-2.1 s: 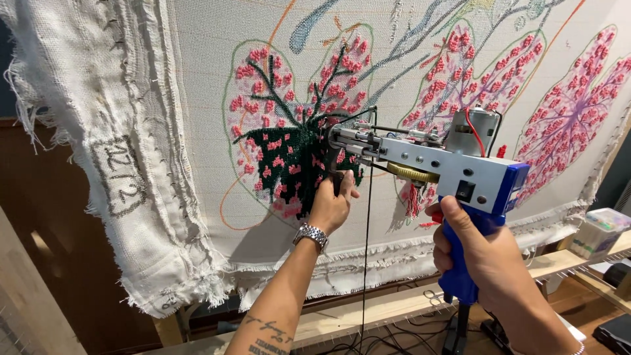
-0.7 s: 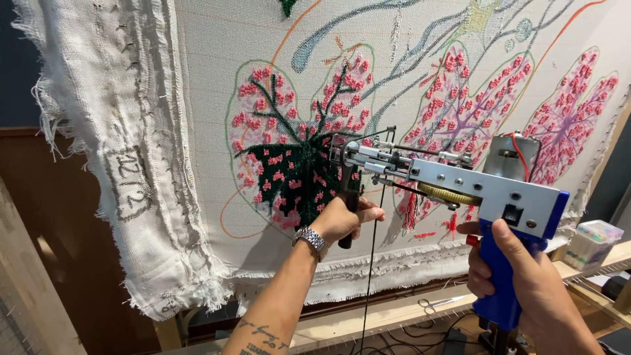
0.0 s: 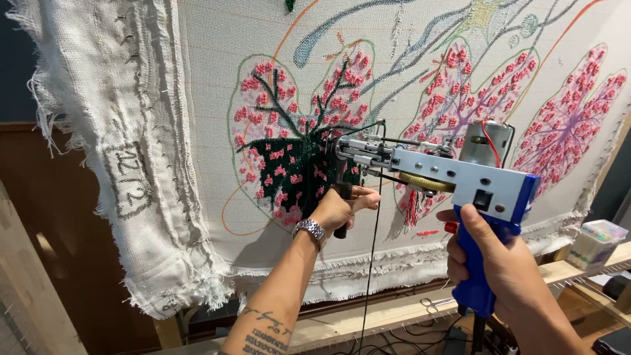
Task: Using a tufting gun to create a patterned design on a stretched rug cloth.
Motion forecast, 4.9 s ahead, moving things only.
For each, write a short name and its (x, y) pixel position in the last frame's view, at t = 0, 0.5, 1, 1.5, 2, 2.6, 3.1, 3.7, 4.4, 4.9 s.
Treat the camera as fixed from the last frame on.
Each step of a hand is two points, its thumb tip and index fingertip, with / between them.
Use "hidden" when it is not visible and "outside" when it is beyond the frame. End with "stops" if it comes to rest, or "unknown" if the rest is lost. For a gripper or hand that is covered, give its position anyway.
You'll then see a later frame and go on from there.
blue and silver tufting gun: (454, 179) (433, 172) (428, 171) (465, 176) (499, 188) (484, 191) (466, 185) (421, 181) stops
left hand: (376, 198)/(375, 199) (372, 189)/(369, 193) (367, 182)/(367, 185) (378, 191)/(383, 192) (397, 210)/(392, 213) (394, 215)/(391, 214) (390, 209)/(387, 208) (364, 192)/(362, 191) (360, 183)/(358, 183) (358, 182)/(359, 181)
right hand: (469, 209)/(442, 222) (444, 204)/(428, 219) (435, 198)/(421, 214) (484, 205)/(453, 215) (535, 223)/(483, 228) (514, 223)/(473, 234) (486, 215)/(455, 226) (426, 212)/(412, 228) (426, 203)/(409, 220) (426, 202)/(410, 218)

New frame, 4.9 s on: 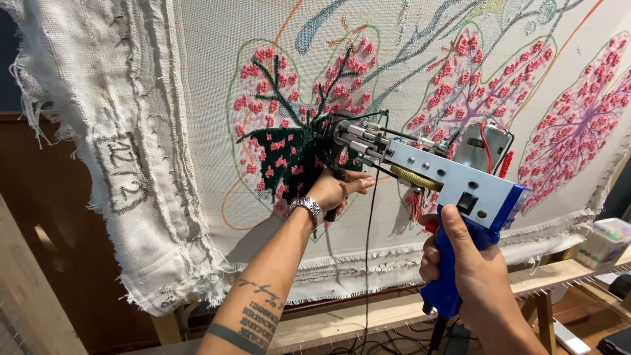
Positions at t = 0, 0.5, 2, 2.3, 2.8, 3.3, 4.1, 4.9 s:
blue and silver tufting gun: (440, 178) (474, 191) (465, 184) (442, 180) (443, 177) (452, 170) (502, 199) (512, 200)
left hand: (369, 182)/(370, 180) (385, 195)/(391, 186) (389, 202)/(383, 208) (380, 191)/(374, 195) (378, 183)/(375, 187) (377, 175)/(379, 176) (401, 192)/(407, 193) (411, 211)/(412, 215)
right hand: (448, 208)/(428, 225) (487, 230)/(457, 233) (477, 221)/(453, 234) (450, 216)/(435, 232) (450, 210)/(437, 225) (458, 202)/(441, 217) (514, 240)/(480, 237) (532, 241)/(494, 244)

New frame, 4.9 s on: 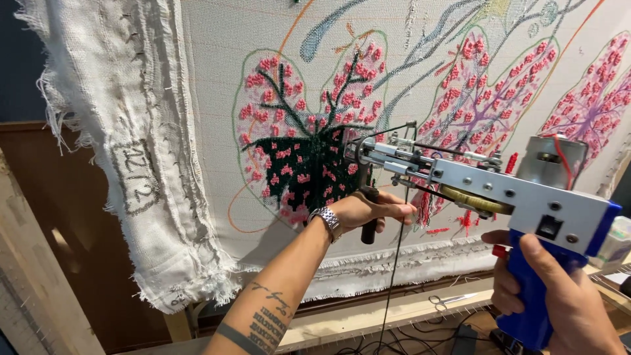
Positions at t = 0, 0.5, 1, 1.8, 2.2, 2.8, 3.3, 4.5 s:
blue and silver tufting gun: (508, 199) (493, 197) (452, 185) (446, 169) (454, 170) (472, 180) (506, 207) (499, 199)
left hand: (408, 211)/(411, 215) (404, 216)/(400, 221) (392, 195)/(391, 199) (385, 180)/(384, 182) (386, 175)/(387, 178) (387, 186)/(397, 178) (411, 201)/(408, 207) (352, 139)/(344, 139)
right hand: (527, 239)/(492, 243) (512, 234)/(481, 242) (459, 221)/(443, 229) (453, 204)/(439, 220) (458, 199)/(440, 213) (480, 218)/(455, 220) (531, 255)/(482, 244) (541, 253)/(477, 237)

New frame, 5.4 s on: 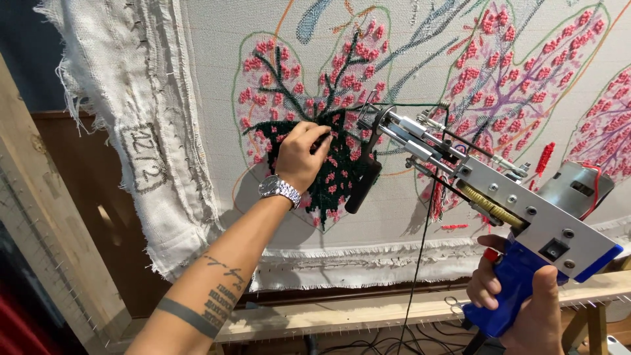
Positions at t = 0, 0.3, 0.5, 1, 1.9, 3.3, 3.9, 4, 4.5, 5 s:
blue and silver tufting gun: (513, 202) (516, 205) (513, 203) (497, 206) (483, 228) (433, 215) (435, 216) (439, 216) stops
left hand: (328, 141)/(326, 127) (321, 137)/(329, 126) (316, 136)/(329, 127) (313, 123)/(312, 122) (375, 215)/(377, 201) (348, 232)/(355, 233) (354, 230)/(363, 231) (356, 231)/(364, 232) (358, 239)/(364, 236) (361, 237)/(362, 238)
right hand: (556, 270)/(485, 247) (563, 273)/(486, 247) (559, 274)/(485, 248) (539, 268)/(472, 245) (523, 279)/(465, 261) (464, 261)/(454, 253) (456, 245)/(454, 247) stops

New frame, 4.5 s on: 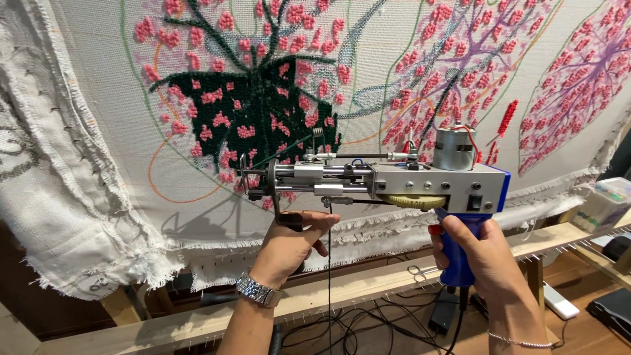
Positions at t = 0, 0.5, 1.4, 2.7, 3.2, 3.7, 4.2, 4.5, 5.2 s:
blue and silver tufting gun: (426, 187) (425, 186) (427, 187) (452, 177) (457, 175) (428, 180) stops
left hand: (328, 223)/(334, 219) (332, 220)/(332, 220) (334, 225)/(338, 218) (316, 213)/(330, 211) (319, 204)/(309, 198) (326, 197)/(332, 198) (281, 191)/(292, 203) (303, 193)/(300, 200) (316, 198)/(323, 204)
right hand: (448, 219)/(440, 222) (446, 218)/(439, 224) (432, 221)/(432, 225) (458, 211)/(457, 211) (459, 209)/(458, 209) (437, 216)/(437, 221) (435, 212)/(434, 217) (438, 211)/(435, 217) (484, 196)/(446, 198)

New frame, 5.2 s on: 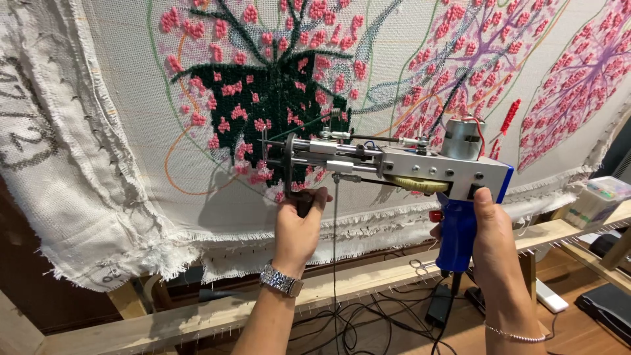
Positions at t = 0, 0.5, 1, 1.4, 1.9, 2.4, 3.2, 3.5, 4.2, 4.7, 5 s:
blue and silver tufting gun: (434, 172) (435, 152) (410, 134) (410, 130) (419, 135) (464, 185) (536, 186) (536, 151) (518, 135) (471, 120) (442, 119)
left hand: (323, 193)/(329, 199) (333, 193)/(338, 195) (322, 190)/(325, 186) (317, 187)/(321, 185) (320, 188)/(325, 183) (343, 191)/(338, 221) (356, 194)/(357, 198) (351, 161)/(350, 169) (342, 155)/(343, 168) (326, 142)/(325, 155) (313, 135)/(307, 140)
right hand: (486, 191)/(448, 194) (445, 210)/(474, 180) (465, 200)/(472, 189) (454, 223)/(459, 192) (458, 218)/(461, 191) (468, 225)/(461, 219) (544, 256)/(513, 239) (543, 226)/(516, 213) (526, 209)/(502, 202) (478, 195)/(462, 185) (442, 191)/(434, 185)

